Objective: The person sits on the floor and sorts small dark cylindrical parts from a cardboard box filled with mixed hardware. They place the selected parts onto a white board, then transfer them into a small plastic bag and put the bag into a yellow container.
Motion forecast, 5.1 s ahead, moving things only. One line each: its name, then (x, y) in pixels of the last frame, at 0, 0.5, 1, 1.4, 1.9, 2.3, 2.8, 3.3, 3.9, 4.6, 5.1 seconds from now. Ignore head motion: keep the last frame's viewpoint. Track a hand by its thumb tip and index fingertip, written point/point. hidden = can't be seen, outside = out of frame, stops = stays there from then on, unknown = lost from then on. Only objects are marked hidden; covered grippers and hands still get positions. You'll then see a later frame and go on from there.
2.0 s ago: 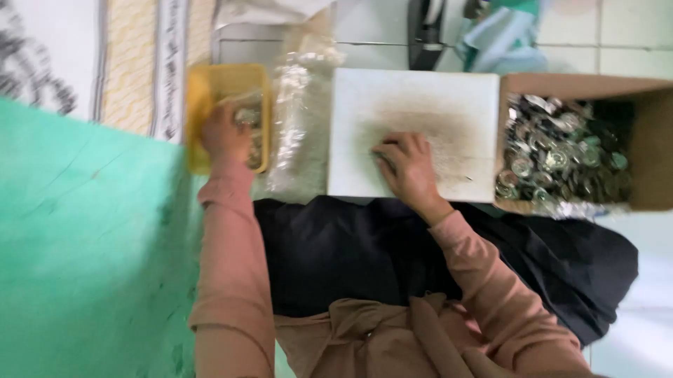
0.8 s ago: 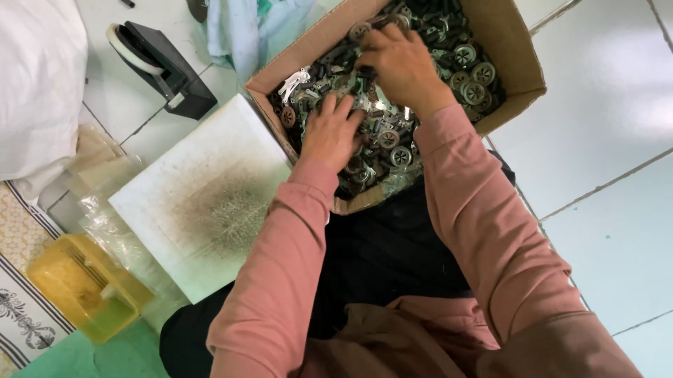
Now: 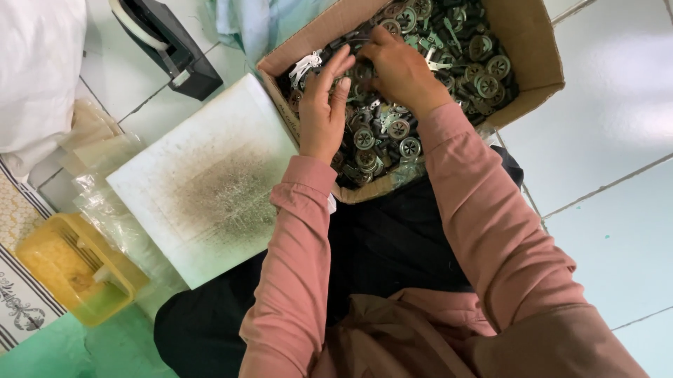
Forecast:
bunch of small dark cylinders: hidden hidden hidden hidden (361, 95) (341, 80) (342, 86) (347, 85) (338, 84) (335, 73) (332, 74)
left hand: (346, 81)/(346, 49) (324, 72)/(334, 45) (386, 126)/(379, 104) (362, 117)/(361, 106) (363, 102)/(362, 94) (334, 74)/(338, 60) (331, 69)/(351, 65) (345, 73)/(352, 63) (360, 74)/(360, 69) (328, 61)/(335, 46) (316, 59)/(335, 48)
right hand: (372, 81)/(364, 53) (392, 62)/(390, 55) (388, 83)/(386, 81) (391, 120)/(380, 79) (374, 116)/(368, 90) (391, 76)/(386, 68) (372, 80)/(369, 56) (384, 60)/(382, 49) (412, 10)/(405, 5) (397, 76)/(390, 77) (400, 91)/(392, 84)

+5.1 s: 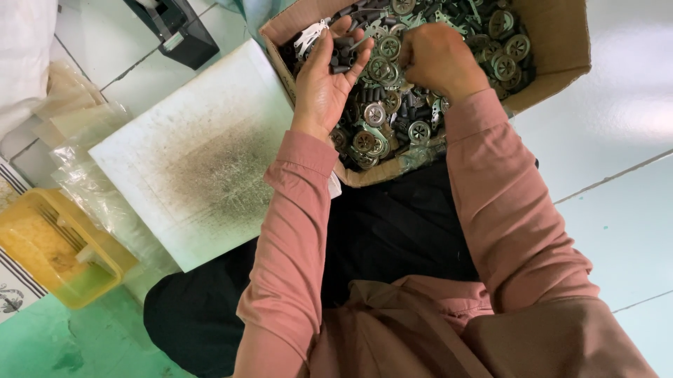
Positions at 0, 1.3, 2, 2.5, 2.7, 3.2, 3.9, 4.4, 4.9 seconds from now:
bunch of small dark cylinders: (343, 55) (337, 52) (337, 52) (341, 53) (340, 53) (173, 188) (179, 207) (178, 207) (184, 214)
left hand: (327, 36)/(348, 24) (321, 29)/(340, 18) (319, 29)/(339, 15) (325, 31)/(342, 14) (327, 33)/(343, 16) (178, 170)/(184, 157) (118, 235)/(146, 171) (264, 243)/(161, 205) (148, 228)/(118, 189)
right hand: (410, 76)/(402, 68) (441, 37)/(435, 9) (373, 96)/(367, 69) (378, 65)/(374, 51) (391, 29)/(393, 13) (270, 164)/(257, 141) (222, 214)/(183, 166) (163, 207)/(137, 179) (205, 181)/(160, 166)

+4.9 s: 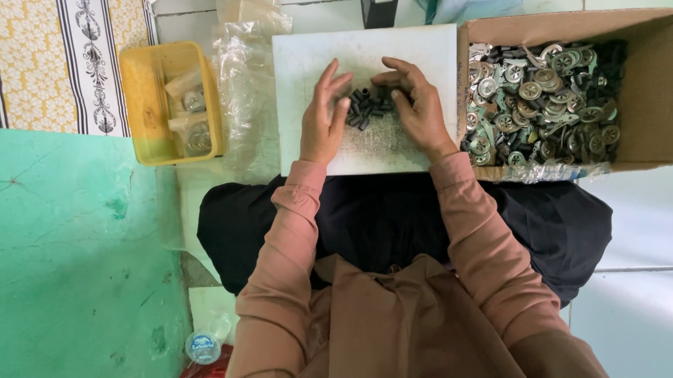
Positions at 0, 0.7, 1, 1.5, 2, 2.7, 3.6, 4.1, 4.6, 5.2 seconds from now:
bunch of small dark cylinders: (367, 106) (367, 106) (376, 106) (389, 101) (400, 97) (417, 83) stops
left hand: (347, 100)/(334, 62) (345, 98)/(352, 81) (360, 103)/(374, 87) (387, 112)/(390, 84) (398, 113)/(393, 69) (418, 27)/(425, 15) (421, 69)/(421, 65) (533, 106)/(555, 77) (530, 87)/(536, 76) (500, 61)/(504, 50)
right hand: (395, 93)/(386, 60) (393, 89)/(383, 71) (391, 91)/(383, 75) (404, 79)/(398, 62) (598, 76)/(638, 58) (574, 95)/(559, 88) (554, 123)/(534, 123) (554, 96)/(545, 89) (551, 96)/(552, 94) (528, 81)/(530, 76)

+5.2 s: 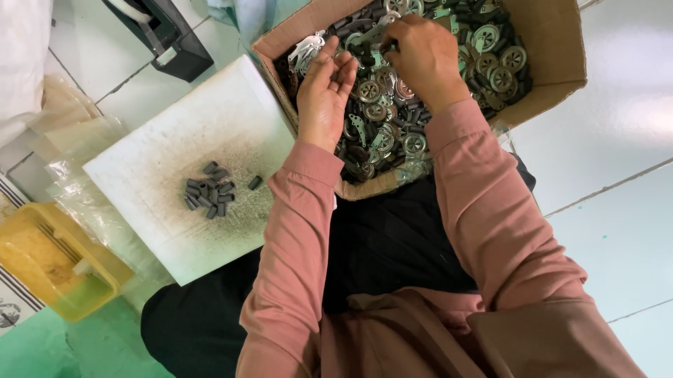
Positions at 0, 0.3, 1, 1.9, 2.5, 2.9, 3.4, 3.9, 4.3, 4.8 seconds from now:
left hand: (332, 62)/(334, 43) (335, 58)/(337, 38) (339, 54)/(357, 44) (329, 52)/(338, 35) (332, 53)/(342, 37) stops
right hand: (389, 51)/(387, 46) (403, 40)/(400, 44) (386, 38)/(378, 32) (420, 66)/(405, 68) (437, 48)/(420, 29) (429, 54)/(417, 46) (417, 61)/(414, 53) (428, 43)/(427, 19) (410, 73)/(408, 62) (435, 52)/(435, 47)

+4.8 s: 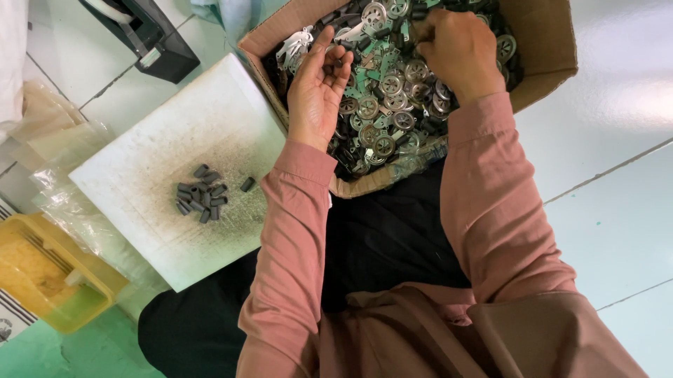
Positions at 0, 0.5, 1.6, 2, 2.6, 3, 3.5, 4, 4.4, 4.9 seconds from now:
right hand: (423, 48)/(423, 43) (410, 63)/(405, 57) (419, 50)/(416, 39) (400, 83)/(405, 89) (401, 75)/(385, 75) (419, 54)/(412, 43) (423, 49)/(420, 16) (409, 55)/(410, 45) (403, 91)/(408, 64) (400, 85)/(404, 78)

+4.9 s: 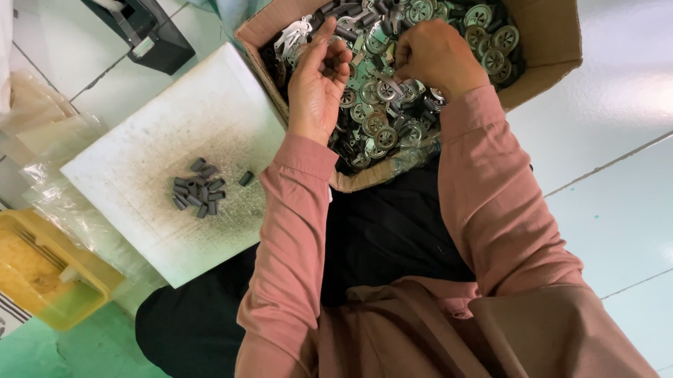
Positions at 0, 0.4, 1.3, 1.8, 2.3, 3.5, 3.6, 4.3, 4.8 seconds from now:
left hand: (323, 43)/(332, 25) (322, 43)/(333, 23) (328, 44)/(338, 27) (322, 43)/(331, 25) (324, 43)/(333, 25) (342, 47)/(347, 28) (376, 70)/(378, 55) (374, 85)/(372, 72) (358, 81)/(365, 72)
right hand: (396, 78)/(401, 70) (399, 43)/(388, 38) (386, 89)/(379, 96) (386, 61)/(365, 52) (414, 60)/(403, 58) (400, 55)/(399, 58) (402, 59)/(402, 59) (407, 56)/(407, 61) (411, 50)/(409, 48)

